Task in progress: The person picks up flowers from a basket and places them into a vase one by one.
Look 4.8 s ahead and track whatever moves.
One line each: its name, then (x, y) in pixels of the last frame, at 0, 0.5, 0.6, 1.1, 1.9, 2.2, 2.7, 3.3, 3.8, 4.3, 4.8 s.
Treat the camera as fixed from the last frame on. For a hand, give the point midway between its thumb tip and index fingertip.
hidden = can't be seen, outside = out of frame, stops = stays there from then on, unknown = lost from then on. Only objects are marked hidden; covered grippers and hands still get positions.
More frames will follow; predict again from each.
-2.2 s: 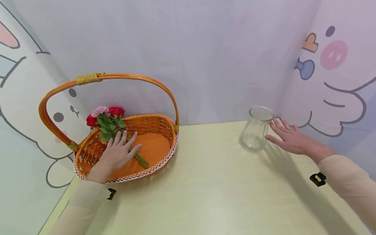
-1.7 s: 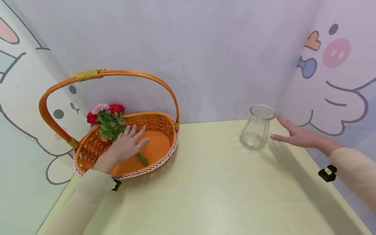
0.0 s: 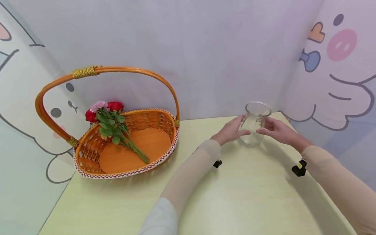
clear glass vase: (254, 125) (252, 127) (251, 127) (246, 132) (236, 143) (229, 147) (227, 148) (221, 151) stops
left hand: (250, 124) (248, 127) (248, 128) (243, 133) (231, 146) (225, 151) (223, 153) (216, 156) (216, 154) (209, 155) (167, 132)
right hand: (260, 124) (258, 126) (257, 127) (251, 133) (239, 144) (233, 149) (231, 150) (224, 151) (220, 152) stops

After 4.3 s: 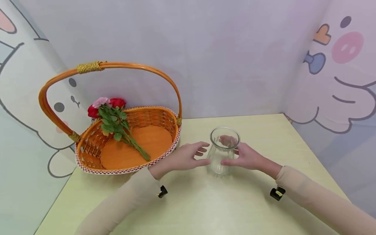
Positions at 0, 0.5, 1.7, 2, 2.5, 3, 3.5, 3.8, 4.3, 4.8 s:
red rose with leafy stem: (125, 123) (125, 123) (125, 123) (125, 122) (126, 122) (131, 122) (133, 121) (132, 118) (136, 119) (135, 117)
left hand: (211, 155) (170, 130) (123, 120) (125, 121) (126, 121) (128, 125) (136, 126) (136, 128) (141, 124) (140, 122)

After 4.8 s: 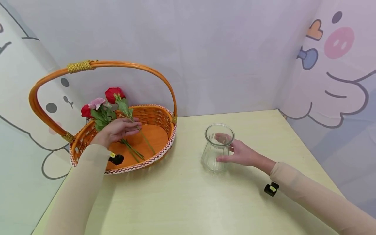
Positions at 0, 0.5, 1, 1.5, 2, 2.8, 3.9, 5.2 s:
red rose with leafy stem: (129, 116) (123, 110) (120, 111) (119, 112) (121, 112) (126, 113) (141, 111) (171, 112)
left hand: (135, 121) (134, 117) (132, 116) (128, 116) (129, 117) (137, 118) (152, 116) (189, 124)

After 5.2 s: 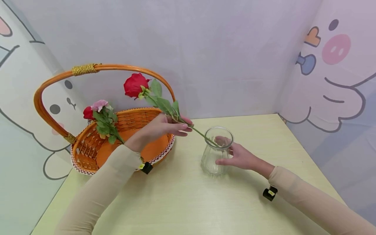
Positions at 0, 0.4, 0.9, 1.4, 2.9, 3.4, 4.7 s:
red rose with leafy stem: (172, 114) (181, 109) (192, 110) (199, 110) (225, 119) stops
left hand: (189, 126) (198, 121) (207, 121) (207, 119) (227, 124) (226, 123) (209, 118)

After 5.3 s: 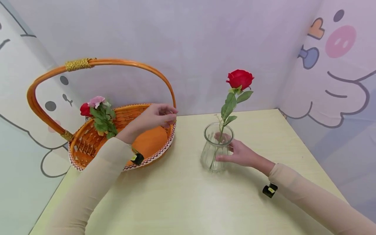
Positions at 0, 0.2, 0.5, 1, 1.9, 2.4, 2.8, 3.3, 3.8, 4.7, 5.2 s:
left hand: (176, 116) (164, 113) (143, 110) (115, 110) (111, 123) (110, 122) (115, 119) (115, 121) (109, 123) (115, 132) (113, 130)

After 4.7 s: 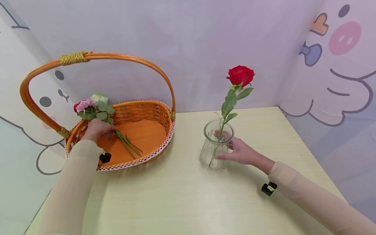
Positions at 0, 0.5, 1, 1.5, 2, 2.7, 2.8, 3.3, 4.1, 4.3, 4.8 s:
pale green-white rose: (112, 124) (112, 126) (111, 120) (109, 117) (111, 118) (116, 112) (118, 112) (118, 111) (123, 110) (124, 107) (137, 108)
left hand: (113, 129) (111, 127) (111, 121) (111, 118) (111, 116) (116, 110) (117, 109) (117, 108) (122, 107) (125, 106) (137, 107)

